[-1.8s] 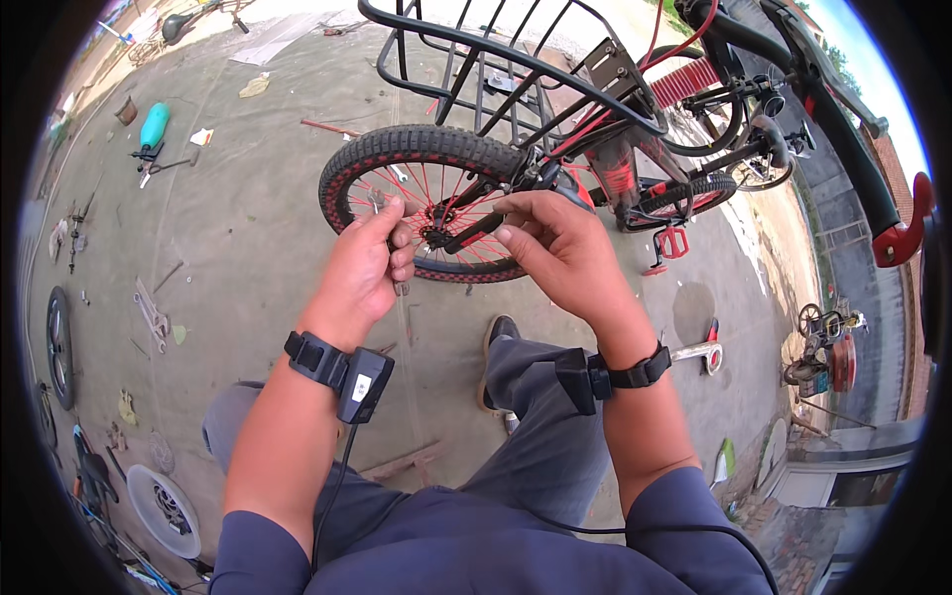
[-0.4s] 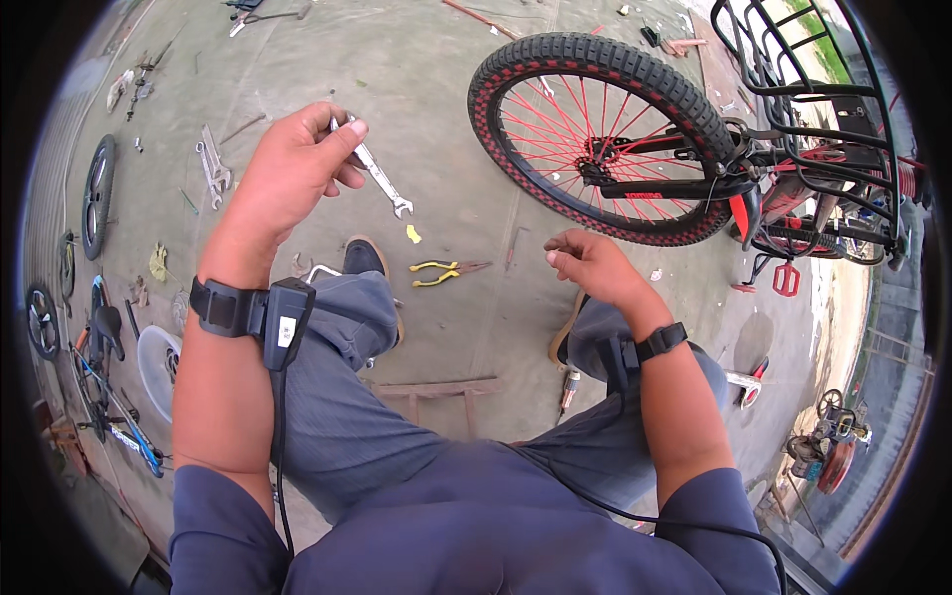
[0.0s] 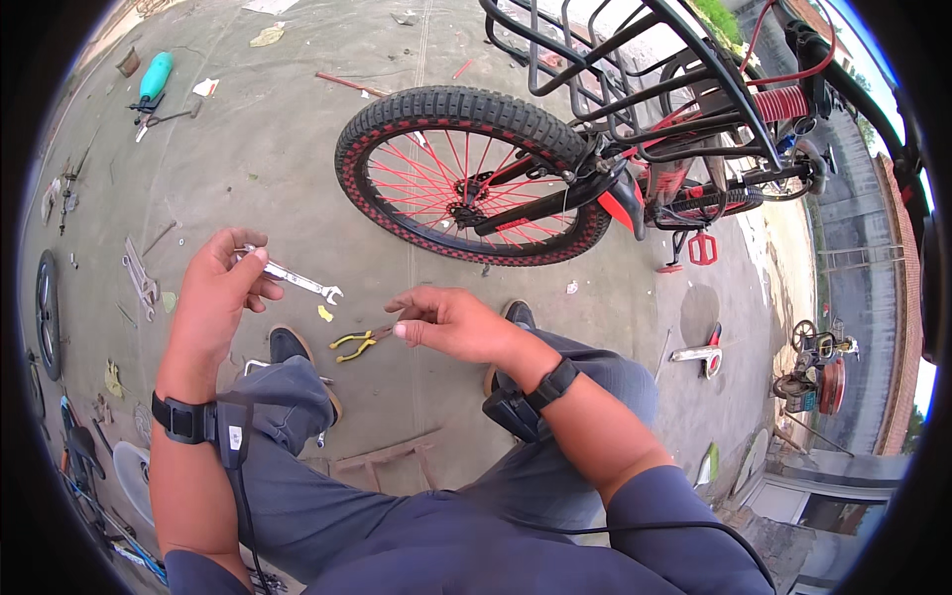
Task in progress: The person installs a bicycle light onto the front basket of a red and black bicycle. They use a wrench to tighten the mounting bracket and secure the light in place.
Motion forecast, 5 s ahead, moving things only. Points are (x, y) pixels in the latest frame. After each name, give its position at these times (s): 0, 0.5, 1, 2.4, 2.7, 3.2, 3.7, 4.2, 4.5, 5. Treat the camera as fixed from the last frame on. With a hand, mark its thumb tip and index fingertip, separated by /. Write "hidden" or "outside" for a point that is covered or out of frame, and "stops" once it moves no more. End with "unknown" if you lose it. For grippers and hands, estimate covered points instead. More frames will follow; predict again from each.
small silver open-end wrench: (292, 277) (375, 281) (425, 274) (234, 198) (95, 251) (209, 472) (187, 444) (149, 385) (206, 387) (183, 398)
left hand: (259, 248)/(266, 243) (339, 288)/(343, 293) (413, 319)/(420, 326) (246, 217)/(262, 193) (70, 239)/(93, 225) (210, 476)/(219, 473) (247, 466)/(259, 462) (162, 407)/(173, 389) (212, 407)/(217, 397) (185, 410)/(195, 415)
right hand: (397, 329)/(389, 314) (425, 270)/(412, 283) (461, 231)/(439, 232) (487, 227)/(464, 224) (473, 256)/(459, 253) (497, 249)/(483, 246) (704, 304)/(691, 294) (584, 299)/(563, 282) (331, 286)/(329, 275) (152, 322)/(171, 317)

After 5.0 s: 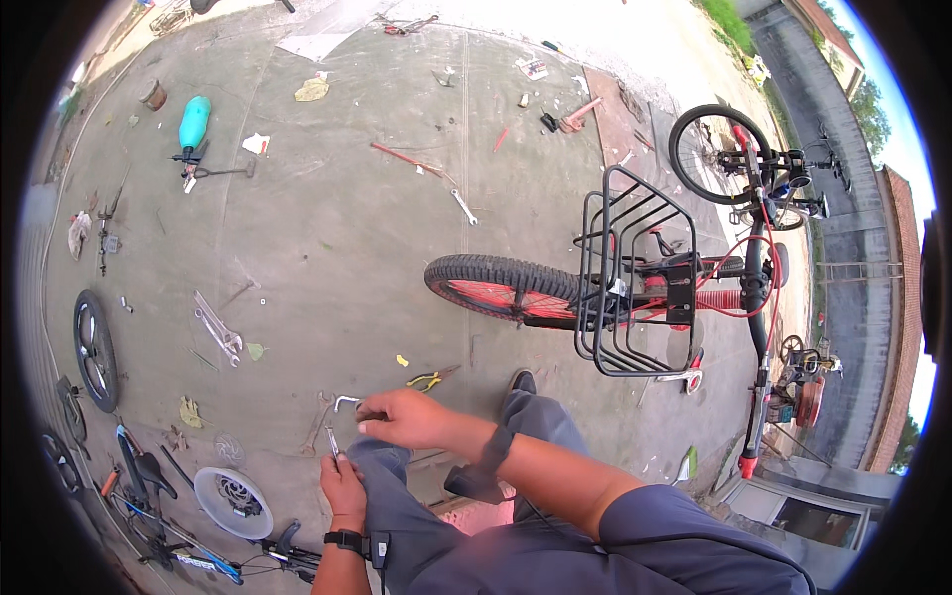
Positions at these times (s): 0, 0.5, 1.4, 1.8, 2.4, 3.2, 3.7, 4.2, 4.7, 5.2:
small silver open-end wrench: (335, 448) (231, 406) (379, 5) (419, 2) (466, 57) (483, 35) outside outside outside outside
black folding bike multi-tool: (549, 122) (549, 122) (549, 122) (549, 122) (549, 122) (565, 80) outside outside outside outside
left hand: (340, 455)/(345, 457) (230, 424)/(233, 409) (383, 8)/(375, 14) (424, 4)/(419, 11) (470, 60)/(473, 64) (488, 39)/(488, 43) outside outside outside outside
right hand: (362, 428)/(361, 416) (347, 288)/(349, 288) (533, 84)/(523, 95) (557, 91)/(548, 101) (537, 118)/(528, 122) (551, 89)/(545, 88) outside outside outside/(713, 31) outside

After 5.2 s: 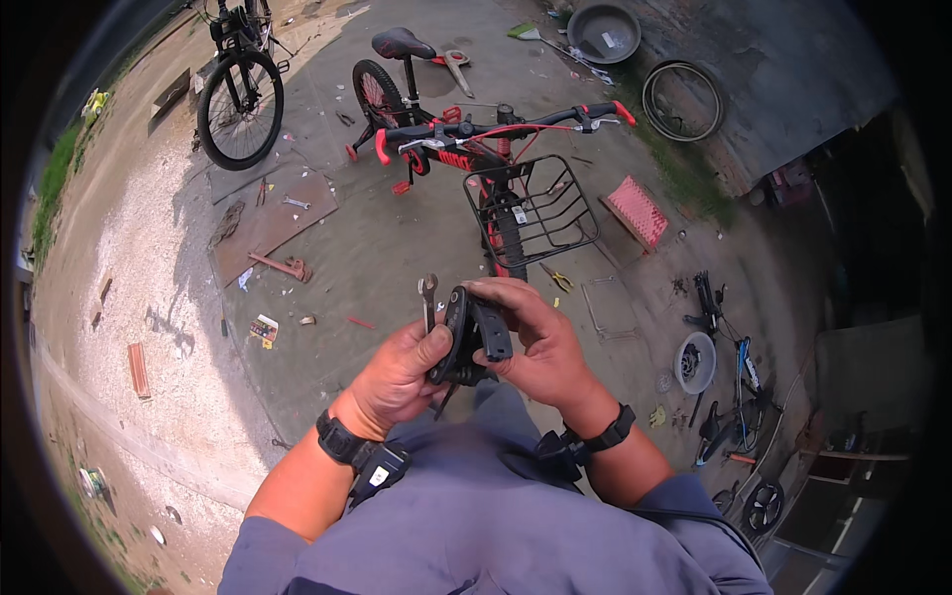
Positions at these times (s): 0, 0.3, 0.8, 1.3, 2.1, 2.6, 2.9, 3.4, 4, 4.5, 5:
small silver open-end wrench: (428, 306) (448, 316) (565, 304) (675, 290) (686, 245) (708, 236) (697, 230) (662, 186) (629, 187) (638, 222) (637, 261)
black folding bike multi-tool: (470, 336) (492, 354) (593, 336) (689, 320) (720, 262) (739, 247) (725, 233) (684, 178) (642, 163) (645, 189) (644, 229)
left hand: (436, 327)/(474, 328) (457, 339)/(499, 344) (584, 322)/(595, 326) (688, 302)/(682, 313) (702, 270)/(694, 273) (722, 256)/(717, 258) (712, 246)/(707, 249) (686, 199)/(678, 200) (650, 185)/(643, 188) (657, 211)/(650, 216) (655, 253)/(650, 252)
right hand: (470, 363)/(472, 290) (509, 369)/(492, 308) (600, 335)/(594, 295) (695, 315)/(690, 297) (724, 259)/(724, 252) (763, 265)/(739, 236) (747, 234)/(718, 222) (684, 186)/(673, 174) (641, 155)/(629, 164) (646, 189)/(632, 192) (649, 231)/(629, 234)

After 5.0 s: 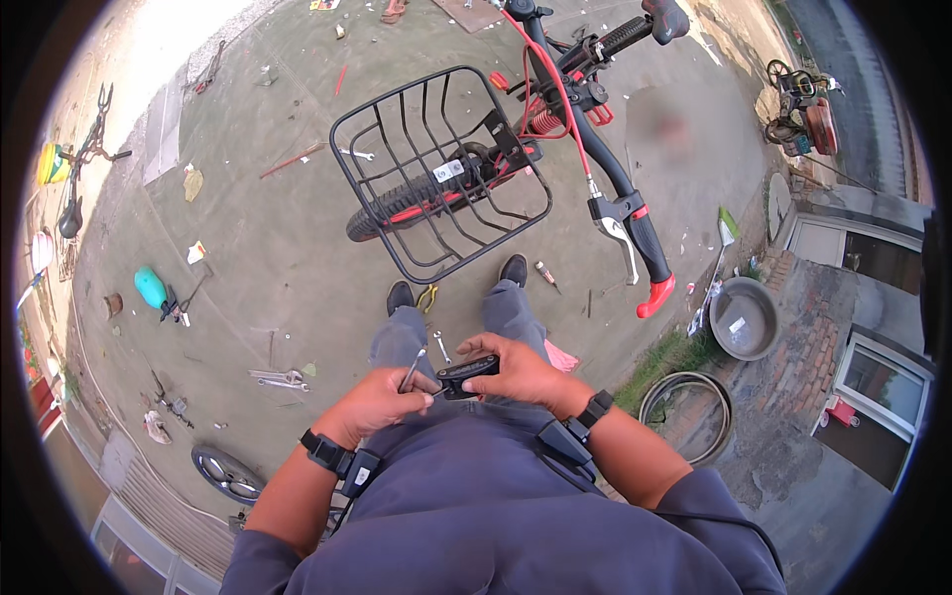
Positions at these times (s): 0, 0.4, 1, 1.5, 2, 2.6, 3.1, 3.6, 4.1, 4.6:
small silver open-end wrench: (412, 370) (439, 363) (407, 340) (408, 300) (405, 269) (424, 295) (406, 262) (393, 241) (397, 232) (406, 233)
black folding bike multi-tool: (467, 376) (492, 356) (518, 316) (494, 295) (479, 270) (533, 260) (545, 216) (464, 150) (474, 140) (478, 143)
left hand: (429, 399)/(434, 392) (463, 377)/(466, 375) (411, 336)/(428, 345) (409, 294)/(423, 299) (401, 266)/(415, 263) (424, 290)/(429, 286) (408, 257)/(417, 250) (390, 236)/(402, 229) (394, 231)/(405, 220) (401, 228)/(414, 219)
right hand: (467, 386)/(460, 355) (495, 362)/(481, 348) (516, 317)/(512, 309) (493, 296)/(490, 288) (482, 271)/(473, 261) (535, 263)/(525, 243) (539, 226)/(539, 207) (474, 153)/(459, 140) (487, 140)/(463, 132) (493, 148)/(470, 133)

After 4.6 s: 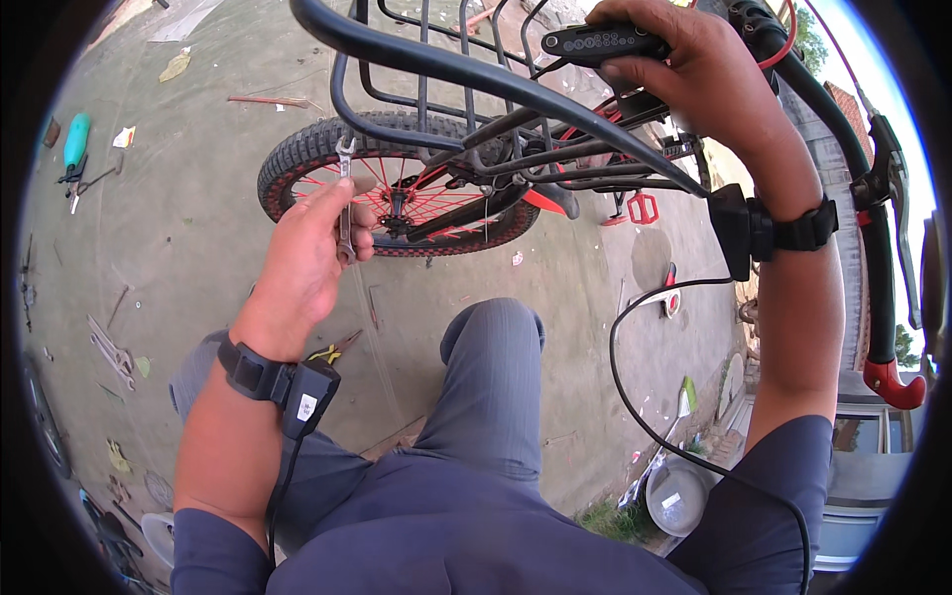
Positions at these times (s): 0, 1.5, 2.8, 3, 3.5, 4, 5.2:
small silver open-end wrench: (345, 198) (394, 190) (447, 179) (438, 170) (456, 164) (485, 179) (502, 181)
black folding bike multi-tool: (604, 43) (604, 35) (580, 35) (573, 36) (590, 38) (592, 40) (618, 31)
left hand: (345, 179)/(372, 186) (399, 195)/(414, 193) (471, 127)/(493, 150) (471, 125)/(489, 146) (483, 128)/(496, 145) (493, 127)/(509, 138) (503, 130)/(515, 135)
right hand: (623, 66)/(605, 18) (598, 60)/(615, 20) (586, 56)/(598, 18) (583, 50)/(596, 18) (570, 47)/(594, 18) (575, 50)/(593, 19) outside

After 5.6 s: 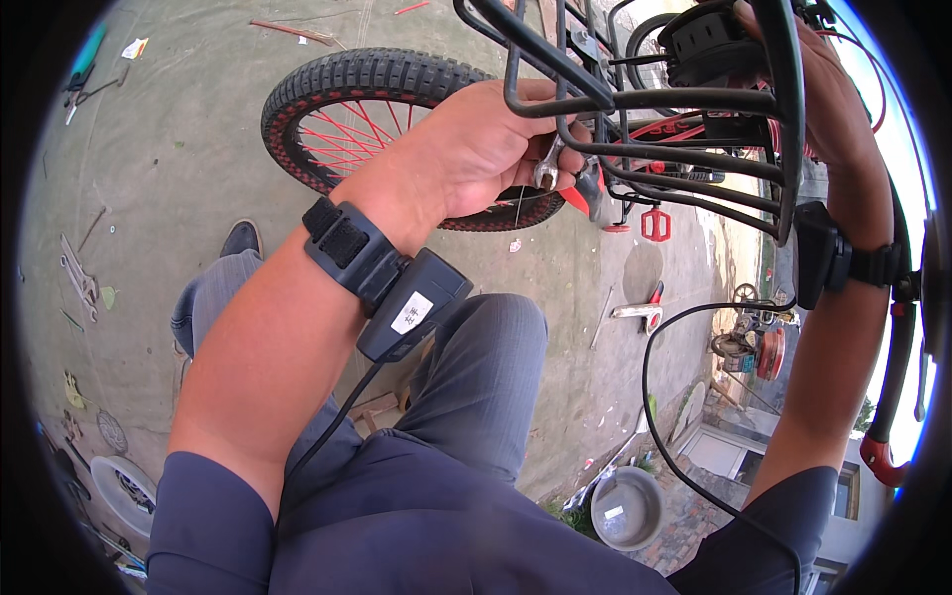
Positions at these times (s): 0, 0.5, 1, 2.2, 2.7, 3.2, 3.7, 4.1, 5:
right hand: (744, 1)/(713, 2) (752, 7)/outside (712, 6)/(711, 3) (718, 5)/(720, 28) (737, 97)/(733, 36) (732, 62)/(725, 24) (717, 9)/(731, 43) outside/(724, 25) (765, 26)/(736, 18)

